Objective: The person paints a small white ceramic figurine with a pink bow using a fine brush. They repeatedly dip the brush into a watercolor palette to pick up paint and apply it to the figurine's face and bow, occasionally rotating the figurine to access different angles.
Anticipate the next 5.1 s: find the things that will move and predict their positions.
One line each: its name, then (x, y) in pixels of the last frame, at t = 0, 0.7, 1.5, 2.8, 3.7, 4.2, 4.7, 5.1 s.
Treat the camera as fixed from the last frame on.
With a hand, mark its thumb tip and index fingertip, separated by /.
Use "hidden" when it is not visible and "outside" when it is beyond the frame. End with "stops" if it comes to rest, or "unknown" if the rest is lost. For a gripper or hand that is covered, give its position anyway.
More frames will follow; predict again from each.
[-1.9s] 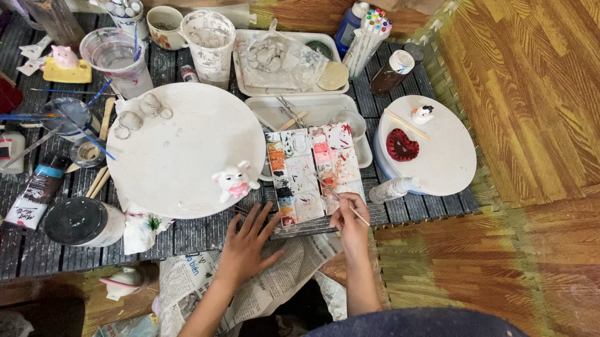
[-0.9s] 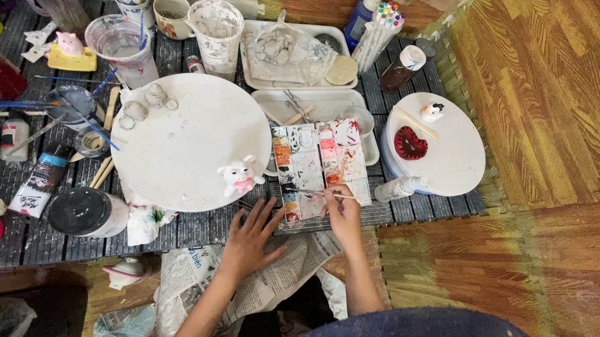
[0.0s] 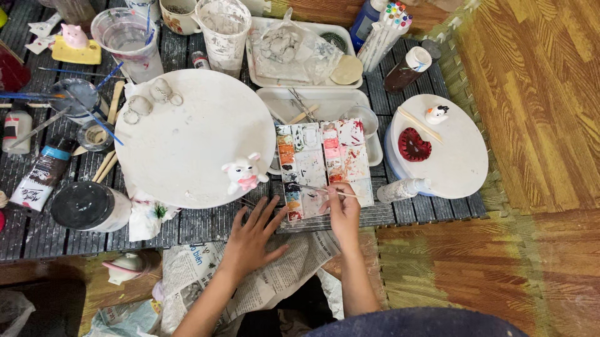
fine paintbrush with pale wooden handle: (324, 190) (318, 186) (319, 188) (317, 186) (342, 192) (361, 175) (350, 182) (339, 184)
right hand: (331, 189)/(328, 187) (326, 183)/(321, 185) (328, 184)/(323, 188) (328, 184)/(322, 187) (351, 190)/(344, 193) (360, 173)/(360, 173) (341, 181)/(340, 175) (335, 184)/(335, 180)

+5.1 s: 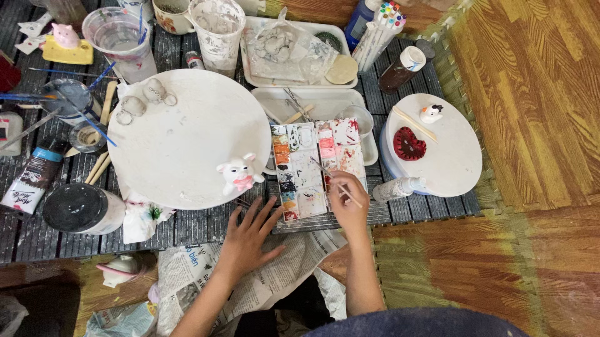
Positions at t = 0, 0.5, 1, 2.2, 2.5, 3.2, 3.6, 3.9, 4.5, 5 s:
fine paintbrush with pale wooden handle: (337, 183) (344, 173) (352, 173) (345, 173) (349, 174) (346, 164) (348, 161) (346, 157) (346, 159) (314, 167)
right hand: (332, 183)/(332, 179) (342, 173)/(345, 173) (349, 169)/(348, 174) (339, 171)/(341, 171) (342, 170)/(343, 171) (343, 158)/(345, 165) (346, 155)/(347, 163) (344, 151)/(344, 159) (344, 154)/(345, 160) (325, 163)/(322, 166)

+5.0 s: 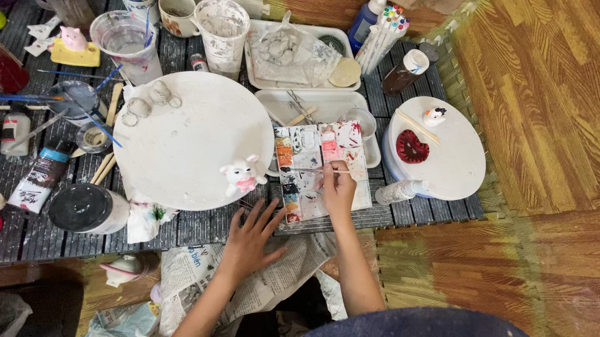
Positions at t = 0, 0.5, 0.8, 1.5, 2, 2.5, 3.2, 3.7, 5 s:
fine paintbrush with pale wooden handle: (317, 170) (317, 169) (317, 169) (317, 171) (314, 169) (318, 168) (320, 168) (354, 172) (353, 179)
right hand: (327, 166)/(324, 169) (322, 165)/(320, 169) (321, 165)/(319, 169) (318, 167)/(317, 170) (316, 167)/(317, 169) (323, 164)/(322, 168) (328, 163)/(325, 166) (351, 170)/(351, 170) (345, 173)/(344, 174)

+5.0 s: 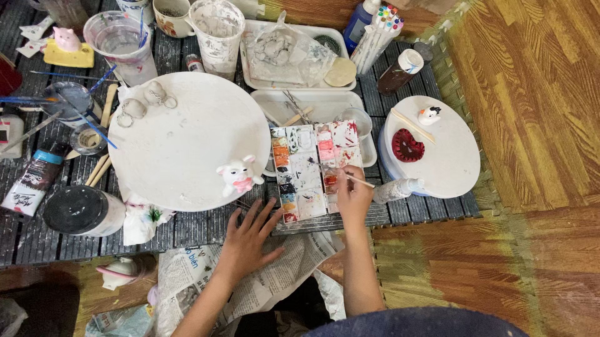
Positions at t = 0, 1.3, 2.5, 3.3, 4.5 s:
fine paintbrush with pale wooden handle: (349, 177) (337, 176) (342, 173) (341, 173) (317, 204)
left hand: (285, 249)/(280, 209) (285, 249)/(280, 209) (285, 250)/(281, 209) (285, 250)/(280, 209) (311, 210)/(311, 204)
right hand: (341, 172)/(340, 173) (334, 174)/(333, 171) (341, 170)/(340, 169) (340, 170)/(336, 170) (316, 207)/(319, 208)

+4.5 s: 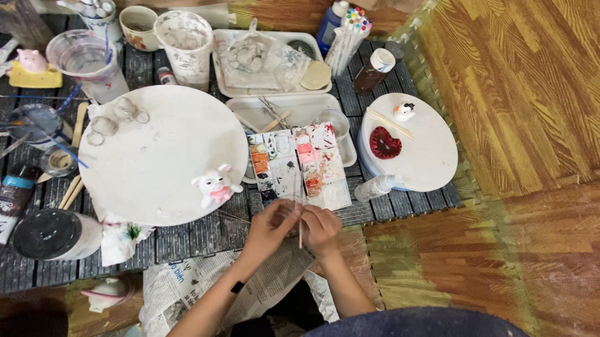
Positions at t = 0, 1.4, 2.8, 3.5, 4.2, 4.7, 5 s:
fine paintbrush with pale wooden handle: (301, 210) (283, 186) (281, 187) (279, 188) (282, 220) (295, 211) (314, 196)
small clay-smeared spray bottle: (377, 187) (300, 175) (307, 164) (366, 159) (382, 184) stops
left hand: (296, 215)/(296, 210) (283, 198)/(277, 203) (281, 198)/(272, 202) (279, 201)/(273, 202) (285, 215)/(287, 222) (298, 214)/(301, 217) (269, 231)/(268, 225)
right hand: (301, 213)/(303, 213) (294, 192)/(297, 156) (301, 183)/(304, 147) (347, 165)/(375, 139) (374, 183)/(413, 175) (301, 231)/(300, 220) (322, 205)/(314, 197)

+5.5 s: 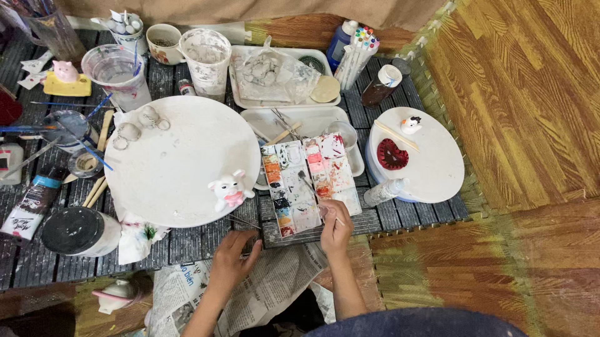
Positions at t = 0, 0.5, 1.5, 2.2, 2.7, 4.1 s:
fine paintbrush with pale wooden handle: (319, 199) (322, 202) (328, 196) (325, 198) (327, 200) (304, 178)
left hand: (258, 242)/(253, 234) (258, 243)/(253, 235) (259, 243)/(253, 235) (260, 243)/(253, 235) (259, 243)/(253, 236) (282, 247)/(273, 228)
right hand: (331, 206)/(321, 201) (328, 208)/(327, 200) (340, 203)/(337, 200) (335, 205)/(333, 200) (334, 207)/(333, 201) (314, 173)/(310, 175)

